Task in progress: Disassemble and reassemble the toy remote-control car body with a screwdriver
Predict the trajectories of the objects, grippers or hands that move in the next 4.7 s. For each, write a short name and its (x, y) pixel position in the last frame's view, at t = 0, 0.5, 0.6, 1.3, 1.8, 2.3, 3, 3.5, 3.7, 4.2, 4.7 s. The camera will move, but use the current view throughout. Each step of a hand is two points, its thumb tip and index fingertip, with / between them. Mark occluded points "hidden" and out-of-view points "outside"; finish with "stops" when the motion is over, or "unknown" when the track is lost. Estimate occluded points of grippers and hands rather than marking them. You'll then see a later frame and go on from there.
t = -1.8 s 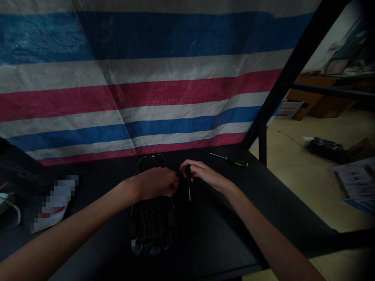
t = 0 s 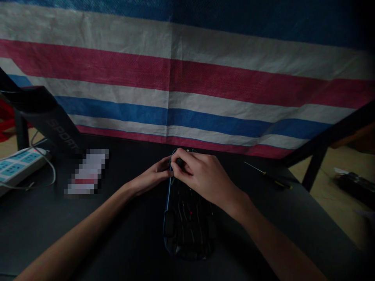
small black-handled screwdriver: (180, 164) (180, 166) (182, 170) (181, 170) (183, 171) (182, 169) (184, 170) (182, 171) (181, 170) (183, 171) (184, 169)

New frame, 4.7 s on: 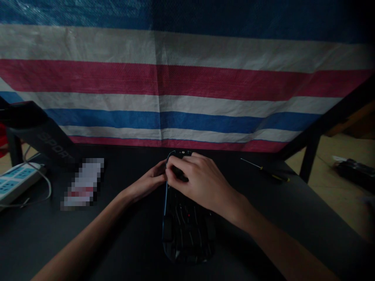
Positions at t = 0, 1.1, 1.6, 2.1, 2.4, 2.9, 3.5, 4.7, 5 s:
right hand: (170, 172)/(169, 174) (164, 176)/(164, 177) (169, 173)/(166, 175) (166, 179)/(162, 178) (166, 179)/(161, 178) (166, 179)/(161, 176) (168, 176)/(163, 172) (168, 179)/(161, 174) (167, 177)/(164, 174)

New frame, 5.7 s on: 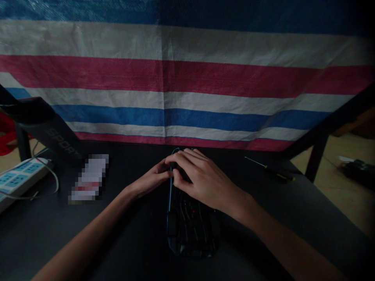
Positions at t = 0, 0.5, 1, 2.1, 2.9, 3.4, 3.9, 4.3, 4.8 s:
small black-handled screwdriver: (182, 172) (183, 173) (183, 170) (183, 170) (182, 170) (183, 170) (176, 161) (174, 162) (182, 167)
right hand: (171, 171)/(168, 170) (174, 172)/(168, 170) (173, 170)/(171, 170) (176, 170)/(173, 170) (176, 172)/(169, 167) (184, 173)/(175, 178) (172, 166)/(165, 168) (169, 162)/(167, 164) (174, 173)/(167, 163)

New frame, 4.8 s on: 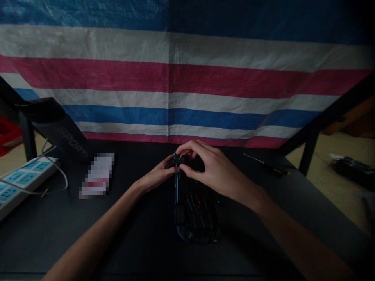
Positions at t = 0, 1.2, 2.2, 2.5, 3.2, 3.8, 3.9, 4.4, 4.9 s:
small black-handled screwdriver: (190, 160) (180, 160) (179, 160) (178, 160) (184, 159) (183, 160) stops
left hand: (182, 169)/(183, 156) (182, 169)/(184, 158) (181, 170)/(181, 162) (181, 169)/(183, 160) (182, 169)/(183, 161) (181, 170)/(180, 164) stops
right hand: (182, 167)/(176, 157) (177, 163)/(172, 160) (183, 171)/(171, 173) (171, 164)/(168, 157) (178, 163)/(177, 162) (186, 162)/(178, 167) (187, 162)/(178, 167) (180, 165)/(173, 165) (176, 165)/(172, 163)

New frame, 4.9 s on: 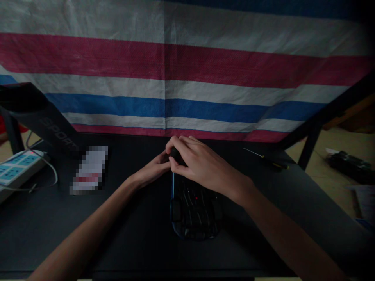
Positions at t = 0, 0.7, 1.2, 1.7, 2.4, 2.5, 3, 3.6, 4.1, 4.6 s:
small black-handled screwdriver: (177, 156) (184, 150) (206, 144) (224, 172) (230, 185) hidden hidden hidden hidden hidden
black toy car chassis: (195, 192) (195, 192) (195, 192) (195, 192) (195, 192) (196, 187) (196, 187) (198, 190) (202, 184) (237, 176)
blue toy car body shell: (193, 195) (193, 195) (193, 195) (193, 195) (193, 195) (193, 195) (193, 191) (193, 192) (187, 189) (194, 186)
left hand: (178, 166)/(177, 160) (178, 164)/(179, 154) (177, 165)/(180, 148) (177, 164)/(178, 149) (177, 164)/(177, 147) (177, 164)/(177, 147) (178, 163)/(178, 143) stops
right hand: (171, 160)/(167, 158) (178, 158)/(175, 151) (210, 140)/(210, 131) (217, 161)/(217, 160) (195, 149)/(197, 146) (179, 149)/(188, 141) (171, 147)/(181, 135) (173, 173)/(181, 144) (191, 163)/(191, 140) (237, 155)/(227, 153)

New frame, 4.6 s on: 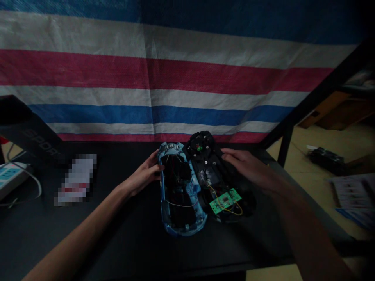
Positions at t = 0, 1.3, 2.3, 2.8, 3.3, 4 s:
black toy car chassis: (217, 176) (211, 181) stops
right hand: (219, 157)/(210, 156) (219, 168)/(212, 163) stops

